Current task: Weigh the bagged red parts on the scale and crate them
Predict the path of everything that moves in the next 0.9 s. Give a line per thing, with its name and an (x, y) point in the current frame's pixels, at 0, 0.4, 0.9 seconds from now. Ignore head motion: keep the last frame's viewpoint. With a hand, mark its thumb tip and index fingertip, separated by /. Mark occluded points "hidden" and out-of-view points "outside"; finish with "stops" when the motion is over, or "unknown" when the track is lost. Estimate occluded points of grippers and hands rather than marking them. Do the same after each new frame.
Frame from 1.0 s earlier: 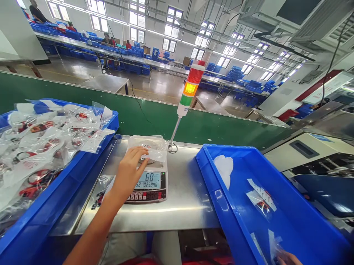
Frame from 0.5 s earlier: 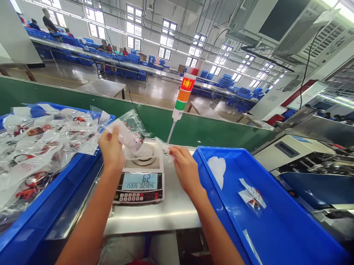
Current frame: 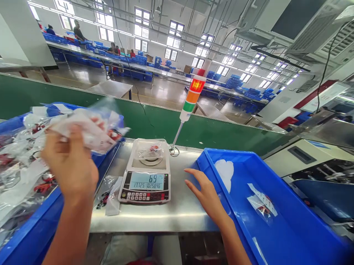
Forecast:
clear bag of red parts: (90, 127) (182, 219) (194, 210)
left hand: (82, 120)/(93, 121) (179, 196)/(179, 205) (153, 150)/(157, 149)
right hand: (186, 180)/(183, 170) (184, 229)/(181, 222) (193, 214)/(192, 210)

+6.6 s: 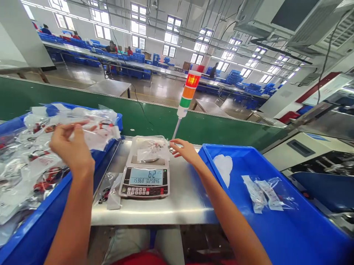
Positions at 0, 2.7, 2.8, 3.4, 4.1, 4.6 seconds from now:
clear bag of red parts: (275, 194) (156, 145) (156, 145) hidden hidden hidden
clear bag of red parts: hidden hidden (280, 199) (150, 149) (154, 149) (154, 149)
clear bag of red parts: hidden hidden hidden (272, 199) (265, 196) (275, 204)
left hand: (80, 125)/(80, 128) (168, 147)/(164, 137) (166, 147)/(165, 140) (55, 125)/(51, 122) (153, 149)/(155, 147) (153, 152)/(156, 148)

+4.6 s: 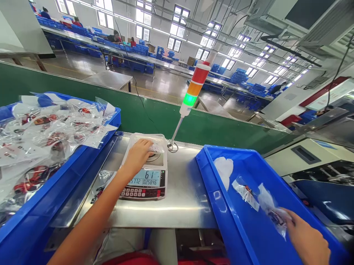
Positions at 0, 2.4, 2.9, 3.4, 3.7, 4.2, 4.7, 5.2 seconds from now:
clear bag of red parts: (246, 194) (262, 204) (188, 154) (193, 163) (193, 198) (150, 155) (154, 183) (163, 139)
clear bag of red parts: (274, 211) (148, 150) (141, 133) (152, 177) (156, 220) (158, 232) (156, 228) (156, 229)
left hand: (150, 151)/(154, 147) (134, 156)/(136, 153) (133, 132)/(134, 133) (26, 118)/outside (154, 208)/(162, 204) (157, 221)/(158, 216) (155, 218)/(156, 216) (154, 219)/(155, 217)
right hand: (283, 211)/(278, 210) (263, 202)/(267, 207) (192, 155)/(188, 152) (191, 155)/(188, 154) (193, 184)/(191, 188) (170, 155)/(171, 151) (161, 196)/(170, 191) (166, 149)/(167, 150)

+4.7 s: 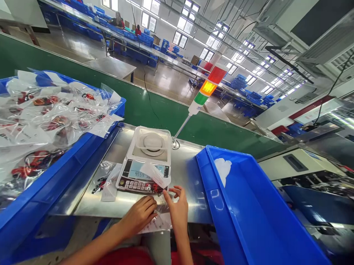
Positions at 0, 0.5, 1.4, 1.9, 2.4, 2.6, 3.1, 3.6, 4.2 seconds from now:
clear bag of red parts: (155, 177) (170, 135) (154, 139) (154, 139) (155, 137) (155, 137) (159, 129) (151, 121) (153, 137)
clear bag of red parts: (158, 221) (157, 221) (147, 230) (140, 234) (191, 187) (198, 175) (203, 160) (205, 174) (200, 176)
left hand: (157, 211)/(158, 210) (156, 212)/(157, 211) (138, 223)/(138, 204) (122, 222)/(124, 212) (159, 120)/(162, 120) (164, 127)/(163, 124) (168, 118)/(166, 120) (166, 98)/(162, 102) (168, 122)/(167, 118)
right hand: (164, 190)/(172, 187) (176, 145)/(176, 146) unknown

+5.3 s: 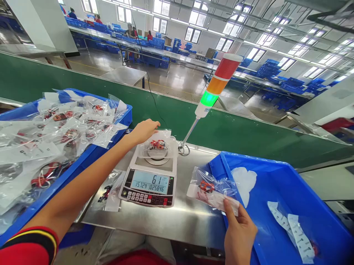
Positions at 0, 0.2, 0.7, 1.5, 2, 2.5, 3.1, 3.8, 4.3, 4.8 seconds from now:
clear bag of red parts: (157, 144) (157, 141) (59, 104) hidden hidden hidden hidden hidden hidden hidden
clear bag of red parts: (210, 191) (203, 163) (161, 147) (161, 147) (161, 148) (158, 148) hidden hidden hidden hidden
clear bag of dark and red parts: (111, 191) (111, 191) (111, 191) (111, 191) (111, 191) (113, 187) (138, 161) (163, 149) (163, 149) (171, 145)
clear bag of red parts: (303, 239) (303, 239) (303, 239) (303, 239) hidden hidden hidden (321, 243) (275, 220) hidden
left hand: (156, 131)/(159, 129) (153, 129)/(156, 129) (75, 87)/(72, 90) (102, 187)/(105, 182) (90, 197)/(95, 190) (110, 203)/(108, 192) (122, 178)/(125, 166) unknown
right hand: (224, 197)/(224, 197) (216, 171)/(214, 170) (187, 148)/(186, 145) (196, 162)/(193, 162) (160, 138)/(160, 134) (154, 136)/(159, 137) (146, 108)/(146, 103) (279, 237)/(285, 224) (277, 237)/(270, 228) unknown

